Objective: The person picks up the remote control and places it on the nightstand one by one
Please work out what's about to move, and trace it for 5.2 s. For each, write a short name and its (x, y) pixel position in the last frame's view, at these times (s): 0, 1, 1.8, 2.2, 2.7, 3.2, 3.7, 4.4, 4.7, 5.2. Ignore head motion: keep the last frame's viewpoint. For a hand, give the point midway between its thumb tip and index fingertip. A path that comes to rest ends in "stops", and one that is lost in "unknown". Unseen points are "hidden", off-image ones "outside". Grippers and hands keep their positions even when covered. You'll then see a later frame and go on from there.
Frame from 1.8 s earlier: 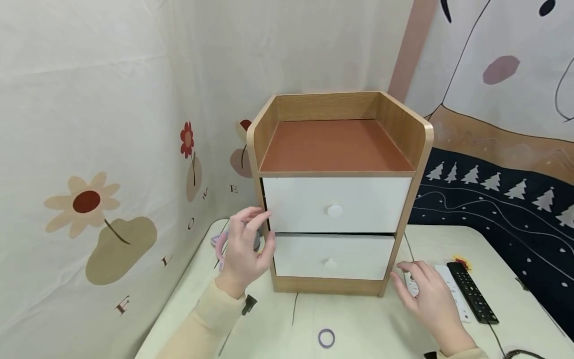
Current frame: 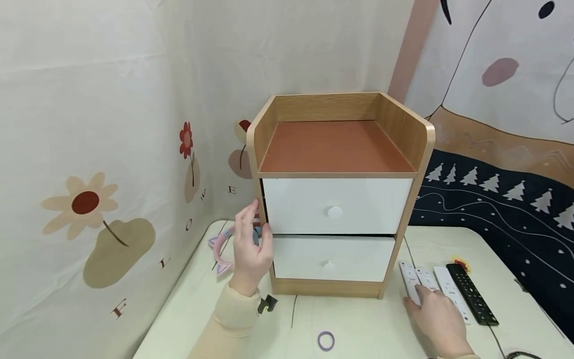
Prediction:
white remote control: (413, 284) (421, 255) (427, 229) (375, 190) (347, 168) (333, 156) (319, 151) (306, 142) (300, 141) (291, 139)
right hand: (405, 295) (414, 268) (423, 252) (384, 221) (353, 189) (337, 170) (320, 158) (305, 151) (298, 149) (286, 146)

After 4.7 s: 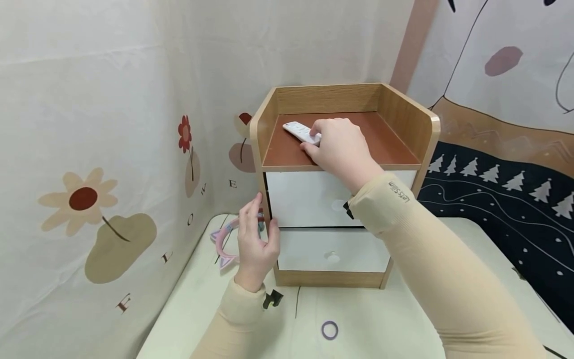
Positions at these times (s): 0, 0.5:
right hand: (300, 143) (288, 140)

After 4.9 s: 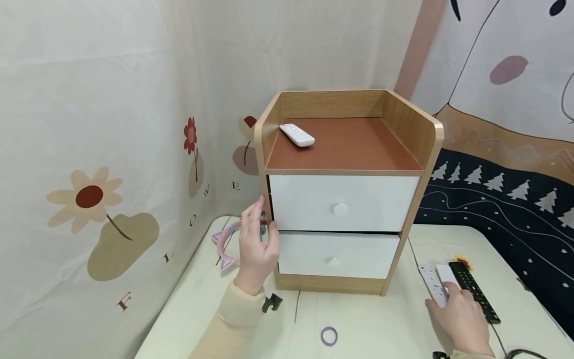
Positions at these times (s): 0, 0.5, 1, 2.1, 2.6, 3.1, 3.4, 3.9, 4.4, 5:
white remote control: (435, 287) (436, 288) (435, 287) (442, 251) (456, 236) (405, 192) (391, 172) (375, 159) (356, 146) (341, 136)
right hand: (432, 294) (431, 305) (429, 300) (433, 268) (442, 251) (401, 213) (392, 198) (376, 174) (353, 153) (339, 141)

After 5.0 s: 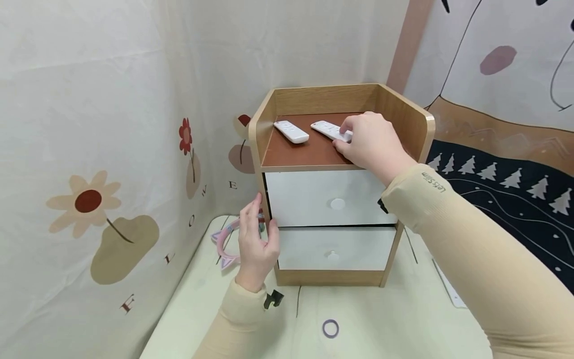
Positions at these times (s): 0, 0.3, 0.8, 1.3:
white remote control: (334, 132) (327, 129) (321, 128) (320, 128)
right hand: (333, 137) (328, 135) (323, 133) (321, 133)

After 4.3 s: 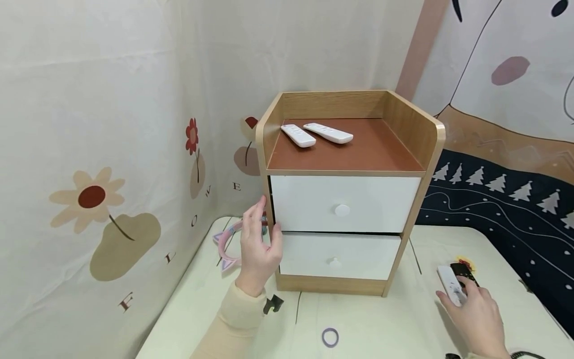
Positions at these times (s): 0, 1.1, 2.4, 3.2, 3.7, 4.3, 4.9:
white remote control: (452, 285) (452, 289) (454, 242) (421, 198) (403, 170) (384, 156) (368, 139)
right hand: (446, 288) (453, 305) (448, 259) (421, 223) (402, 192) (383, 169) (366, 148)

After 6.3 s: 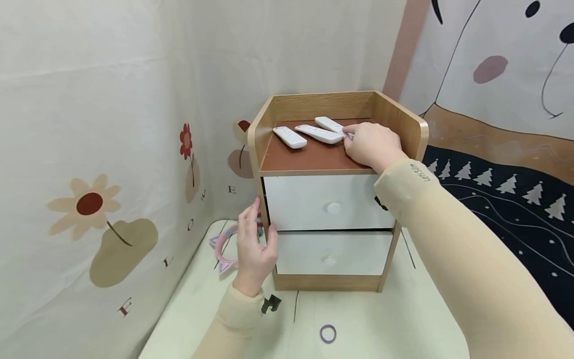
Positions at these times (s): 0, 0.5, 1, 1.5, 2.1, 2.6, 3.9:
right hand: (335, 132) (336, 132) (339, 132) (344, 132) (358, 177) (413, 213) (459, 278)

